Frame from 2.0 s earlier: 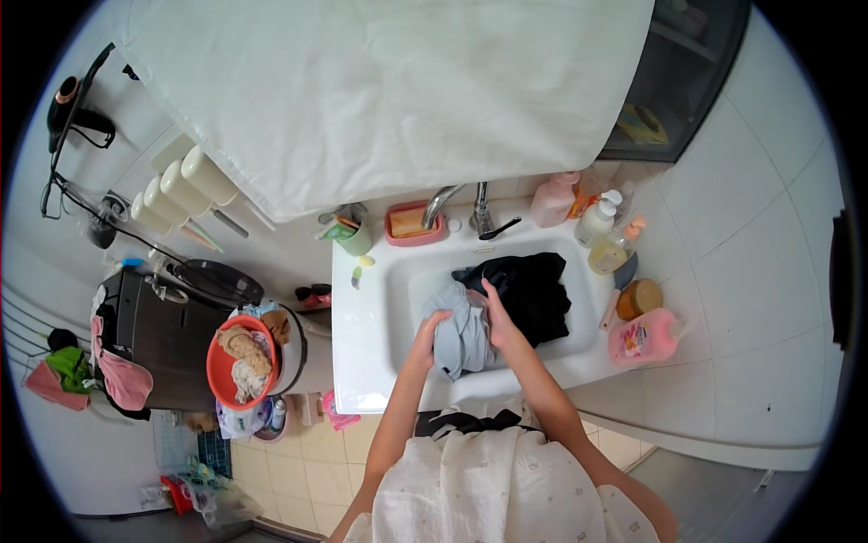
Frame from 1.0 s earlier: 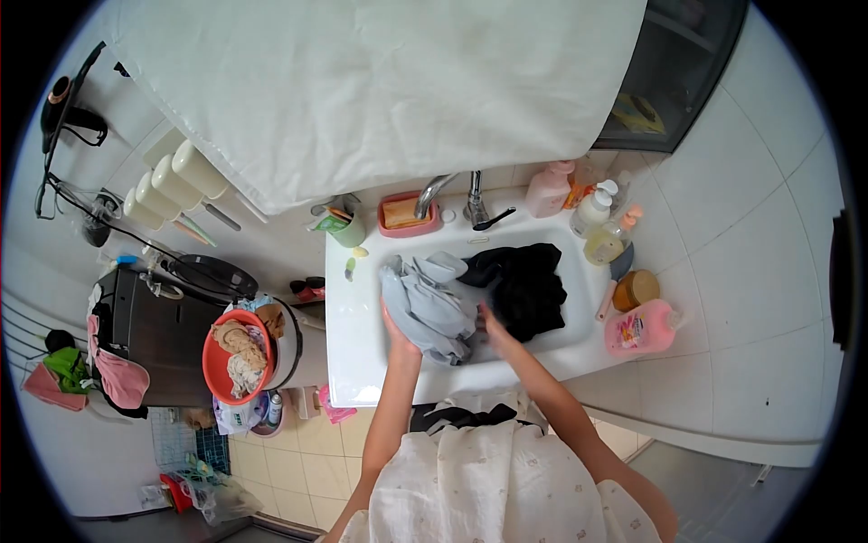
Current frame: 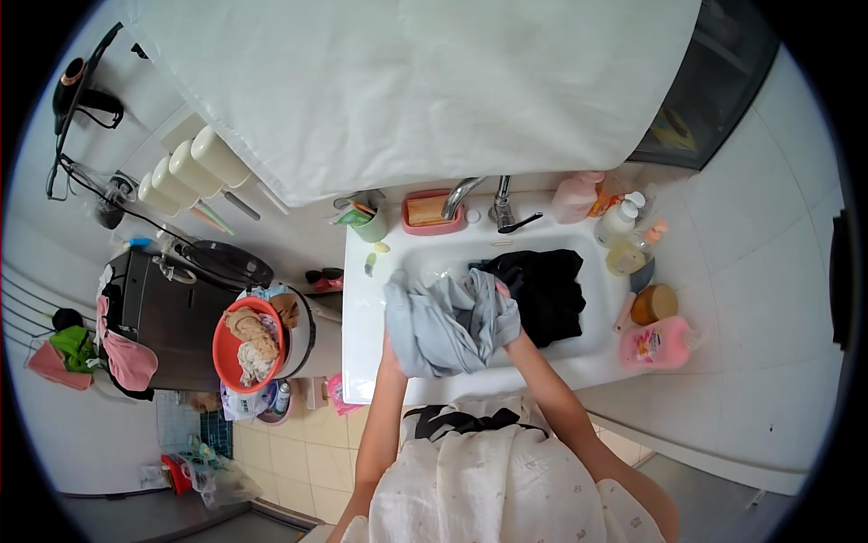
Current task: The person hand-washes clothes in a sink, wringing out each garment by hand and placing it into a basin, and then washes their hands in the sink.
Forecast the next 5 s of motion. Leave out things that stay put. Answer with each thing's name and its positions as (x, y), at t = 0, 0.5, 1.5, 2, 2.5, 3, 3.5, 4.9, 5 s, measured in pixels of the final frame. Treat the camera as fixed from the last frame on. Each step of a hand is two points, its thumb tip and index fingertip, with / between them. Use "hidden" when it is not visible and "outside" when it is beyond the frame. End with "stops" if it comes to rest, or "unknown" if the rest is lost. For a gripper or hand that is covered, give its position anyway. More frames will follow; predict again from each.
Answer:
light blue-gray garment: (450, 323) (465, 329) (427, 337) (390, 336) (381, 341) (392, 341) (380, 335) (382, 324) (382, 324)
left hand: (395, 297)/(419, 291) (458, 319)/(455, 312) (405, 337)/(393, 324) (335, 372)/(327, 377) (374, 322)/(421, 299) (405, 296)/(409, 295) (401, 314)/(406, 296) (422, 299)/(428, 295) (426, 307)/(430, 304)
right hand: (497, 280)/(474, 276) (451, 288)/(451, 287) (438, 292)/(441, 282) (419, 296)/(424, 285) (429, 322)/(441, 313) (456, 353)/(480, 302) (439, 351)/(428, 336) (428, 336)/(420, 306) (425, 336)/(419, 303)

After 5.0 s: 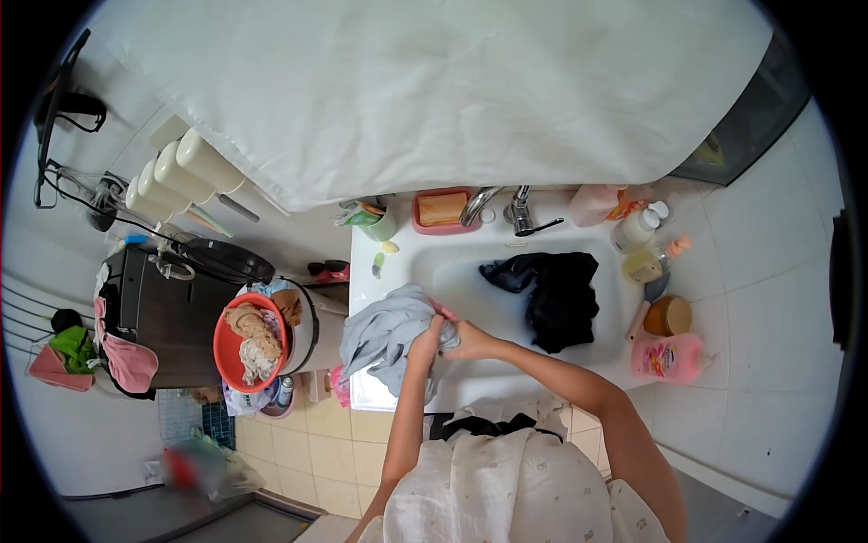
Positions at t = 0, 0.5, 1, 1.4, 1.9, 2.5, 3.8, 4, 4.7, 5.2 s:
light blue-gray garment: (393, 335) (392, 331) (400, 345) (446, 342) (457, 306) (429, 339) (401, 300) (408, 291) (395, 337) (411, 324)
left hand: (440, 318)/(444, 314) (422, 350)/(422, 338) (415, 360)/(427, 339) (444, 412)/(462, 407) (454, 376)/(439, 360) (450, 414)/(471, 373) (444, 334)/(438, 320) (441, 325)/(431, 312) (364, 368)/(404, 311) (376, 319)/(389, 293)
right hand: (439, 348)/(432, 314) (442, 392)/(438, 384) (477, 319)/(419, 338) (468, 281)/(419, 292) (431, 320)/(439, 302) (397, 328)/(397, 316) (372, 320)/(372, 298) (385, 295)/(387, 283) (408, 375)/(398, 345) (445, 372)/(456, 289)

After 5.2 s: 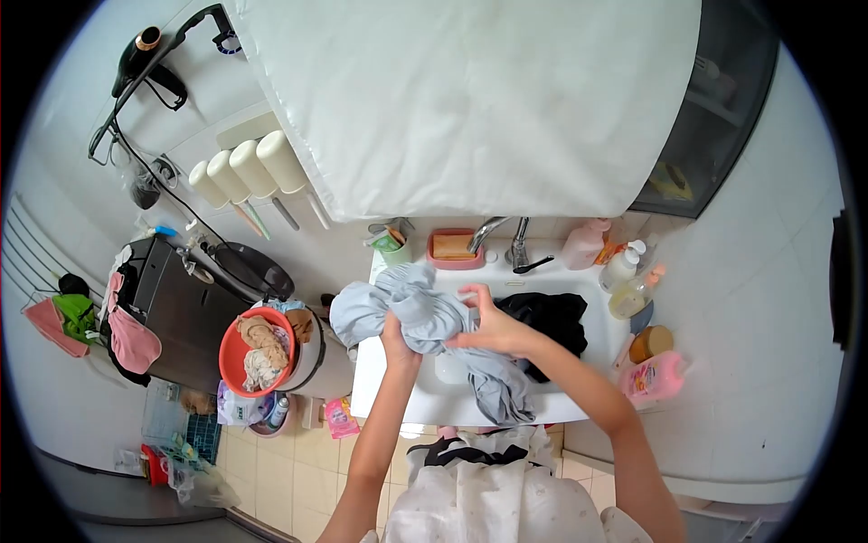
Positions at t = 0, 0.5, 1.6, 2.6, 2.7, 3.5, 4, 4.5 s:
light blue-gray garment: (423, 315) (452, 298) (454, 337) (218, 340) (241, 349) (251, 363) stops
black garment: (551, 323) (551, 323) (551, 323) (551, 323) (551, 323) (547, 324) (538, 333) (499, 349)
left hand: (396, 302)/(409, 287) (436, 279)/(451, 272) (418, 308)/(439, 306) (253, 415)/(261, 409) (264, 418)/(271, 413) (400, 360)/(409, 358) (495, 385)/(490, 372) (433, 366)/(431, 357)
right hand: (449, 346)/(462, 289) (469, 293)/(469, 292) (432, 311)/(444, 298) (202, 320)/(210, 313) (231, 336)/(235, 322) (522, 351)/(550, 335) (511, 364)/(528, 349) (480, 365)/(487, 337)

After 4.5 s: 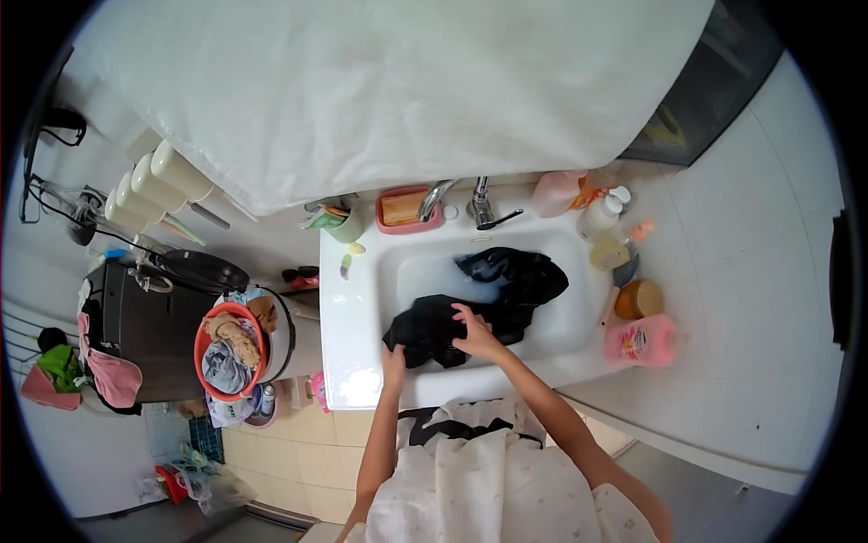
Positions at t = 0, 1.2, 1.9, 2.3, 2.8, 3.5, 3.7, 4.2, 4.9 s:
black garment: (472, 315) (480, 314) (502, 295) (509, 297) (485, 310) (491, 306) (488, 309) (485, 309) (494, 305)
left hand: (402, 346)/(399, 335) (401, 331)/(398, 321) (443, 338)/(444, 298) (446, 331)/(433, 311) (423, 362)/(422, 347) (439, 362)/(444, 349) (446, 365)/(455, 352) (452, 358)/(454, 342) (467, 286)/(457, 274)
right hand: (453, 340)/(456, 309) (528, 310)/(529, 298) (472, 333)/(468, 296) (472, 311)/(476, 285) (497, 322)/(517, 279) (465, 321)/(464, 284) (478, 304)/(485, 272) (459, 345)/(447, 331) (538, 294)/(553, 278)

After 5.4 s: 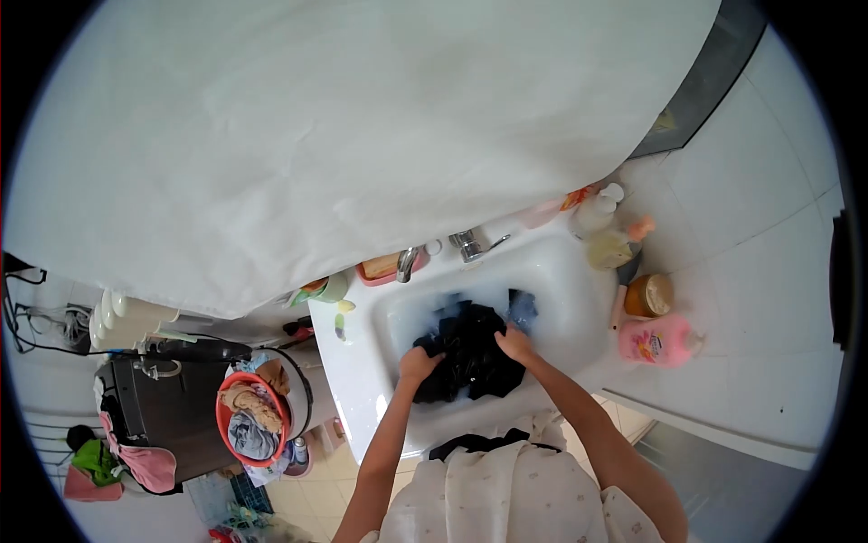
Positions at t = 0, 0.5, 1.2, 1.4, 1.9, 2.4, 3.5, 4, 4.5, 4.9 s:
black garment: (469, 353) (477, 368) (472, 375) (469, 398) (465, 362) (470, 339) (466, 350) (469, 352) (450, 349) (412, 343)
left hand: (444, 356)/(424, 358) (453, 384)/(438, 388) (423, 404)/(418, 402) (408, 418)/(407, 414) (425, 374)/(417, 364) (456, 340)/(429, 320) (461, 374)/(448, 364) (459, 359)/(456, 347) (466, 383)/(460, 356) (391, 414)/(394, 379)
right hand: (495, 334)/(508, 324) (505, 364)/(519, 359) (539, 374)/(533, 359) (556, 379)/(550, 361) (494, 330)/(500, 312) (477, 332)/(481, 304) (495, 360)/(501, 349) (465, 396)/(473, 363) (461, 399)/(474, 339) (452, 354)/(456, 337)

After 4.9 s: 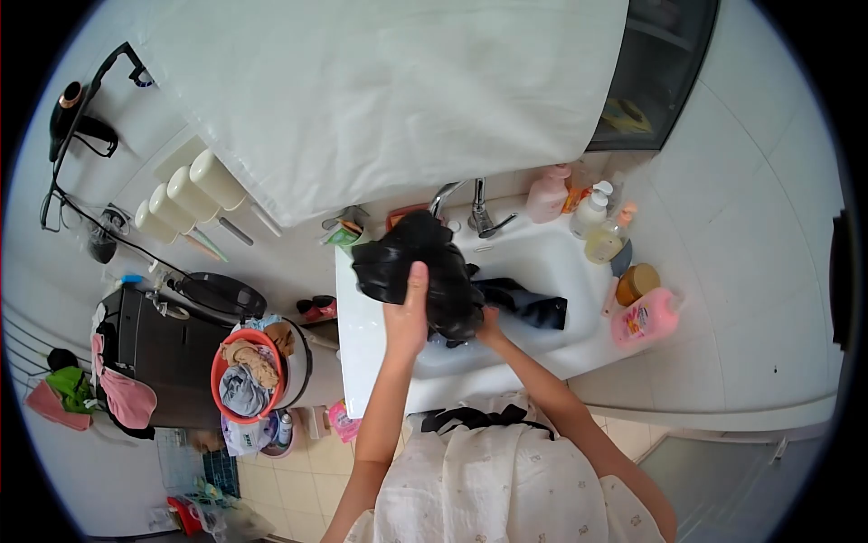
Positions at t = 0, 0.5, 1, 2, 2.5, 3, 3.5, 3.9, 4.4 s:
black garment: (429, 276) (435, 307) (480, 299) (471, 320) (461, 310) (453, 308) (439, 302) (440, 307) (452, 310)
left hand: (414, 264)/(419, 252) (349, 292)/(354, 288) (436, 308)/(441, 312) (465, 311)/(486, 288) (473, 304)/(481, 298) (446, 306)/(458, 289) (447, 297)/(452, 297) (457, 300)/(463, 299) (452, 310)/(456, 313)
right hand: (457, 320)/(463, 307) (524, 306)/(525, 293) (514, 268)/(514, 256) (487, 360)/(480, 353) (482, 369)/(506, 317) (465, 355)/(456, 342) (465, 370)/(480, 311) (461, 336)/(477, 303) (455, 361)/(450, 353)

